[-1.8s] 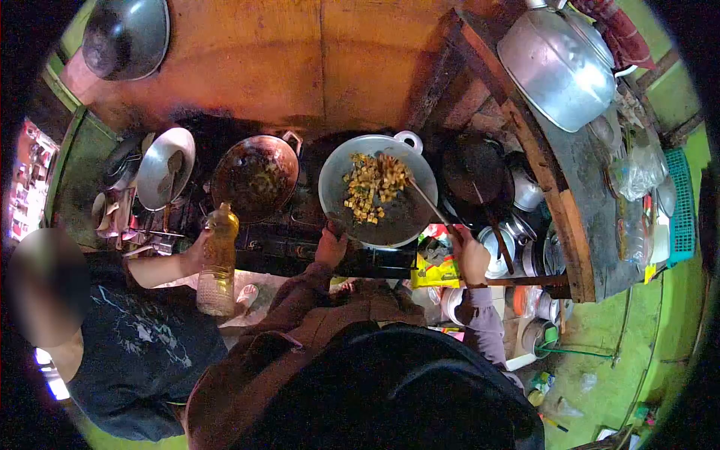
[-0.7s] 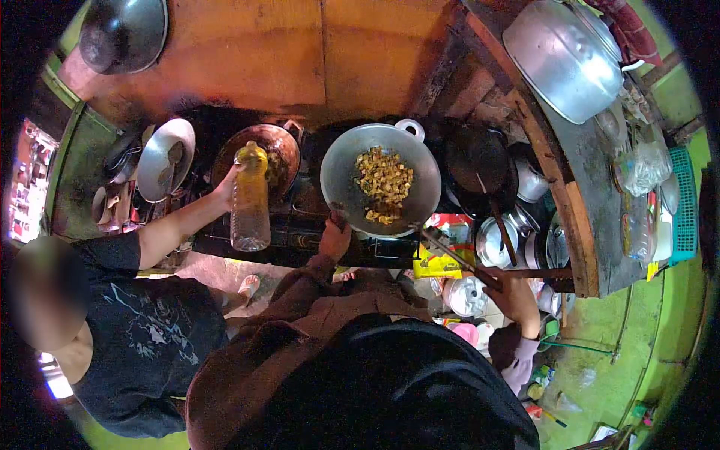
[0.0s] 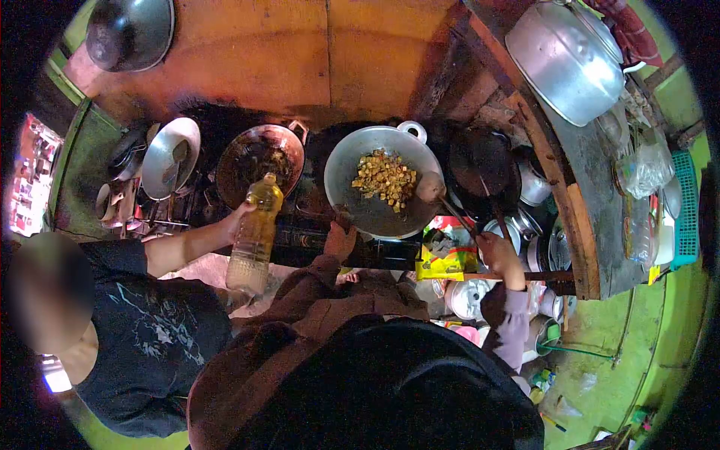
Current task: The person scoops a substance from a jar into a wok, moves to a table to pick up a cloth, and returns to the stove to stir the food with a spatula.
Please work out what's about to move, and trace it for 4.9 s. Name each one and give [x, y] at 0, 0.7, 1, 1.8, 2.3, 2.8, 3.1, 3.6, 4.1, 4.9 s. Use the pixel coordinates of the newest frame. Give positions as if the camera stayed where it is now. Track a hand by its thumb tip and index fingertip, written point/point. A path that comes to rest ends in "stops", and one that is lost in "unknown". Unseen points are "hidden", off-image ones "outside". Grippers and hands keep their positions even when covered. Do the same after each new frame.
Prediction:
metal spatula with wooden handle: [452, 211] [444, 205] [401, 212] [439, 199] [408, 176] [417, 231] [443, 250] [442, 204] [420, 189] [408, 206]
right hand: [475, 246]/[477, 240] [472, 237]/[471, 224] [423, 243]/[422, 239] [459, 223]/[463, 218] [426, 216]/[432, 200] [463, 263]/[455, 246] [484, 289]/[485, 267] [472, 236]/[474, 229] [445, 214]/[450, 206] [500, 212]/[497, 207]

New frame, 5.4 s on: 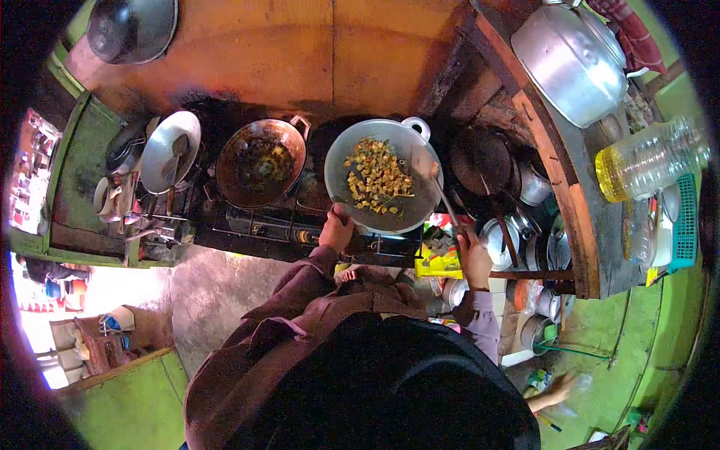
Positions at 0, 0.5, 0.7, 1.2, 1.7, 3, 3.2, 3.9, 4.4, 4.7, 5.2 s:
metal spatula with wooden handle: [443, 199] [412, 225] [412, 225] [412, 225] [412, 225] [412, 225] [412, 225] hidden hidden hidden hidden
reddish-brown cloth: [341, 211] [341, 213] [341, 214] [322, 244] [288, 290] [430, 331] [455, 382] outside outside outside outside
left hand: [352, 219]/[333, 215] [352, 219]/[334, 214] [351, 221]/[333, 216] [327, 240]/[316, 234] [295, 295]/[287, 288] [419, 340]/[430, 327] [444, 386]/[458, 379] [460, 443]/[465, 436] outside outside [454, 448]/[453, 440]
right hand: [462, 237]/[470, 232] [432, 261]/[420, 264] [392, 270]/[385, 273] [378, 252]/[373, 259] [376, 262]/[375, 257] [441, 358]/[436, 356] [444, 407]/[440, 401] outside outside outside outside

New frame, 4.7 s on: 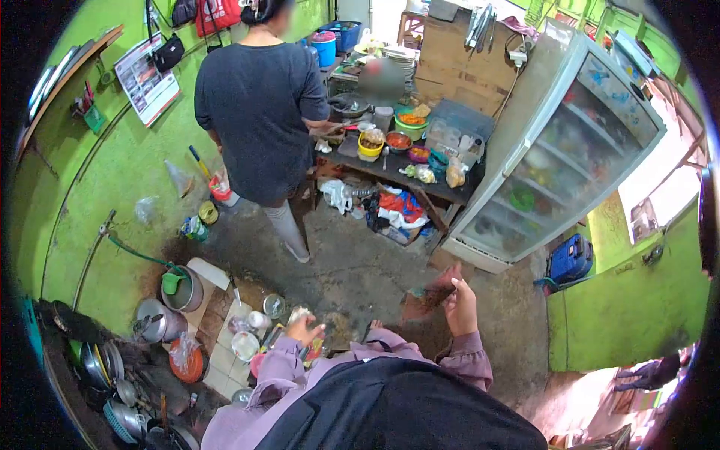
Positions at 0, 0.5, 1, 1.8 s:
reddish-brown cloth: [433, 294] [432, 159] [416, 84] hidden
left hand: [323, 327]/[311, 320] [310, 292]/[308, 299] [274, 195]/[276, 202] [319, 186]/[319, 192]
right hand: [457, 280]/[458, 282] [457, 152]/[449, 149] [433, 74]/[432, 79] [447, 6]/[456, 1]

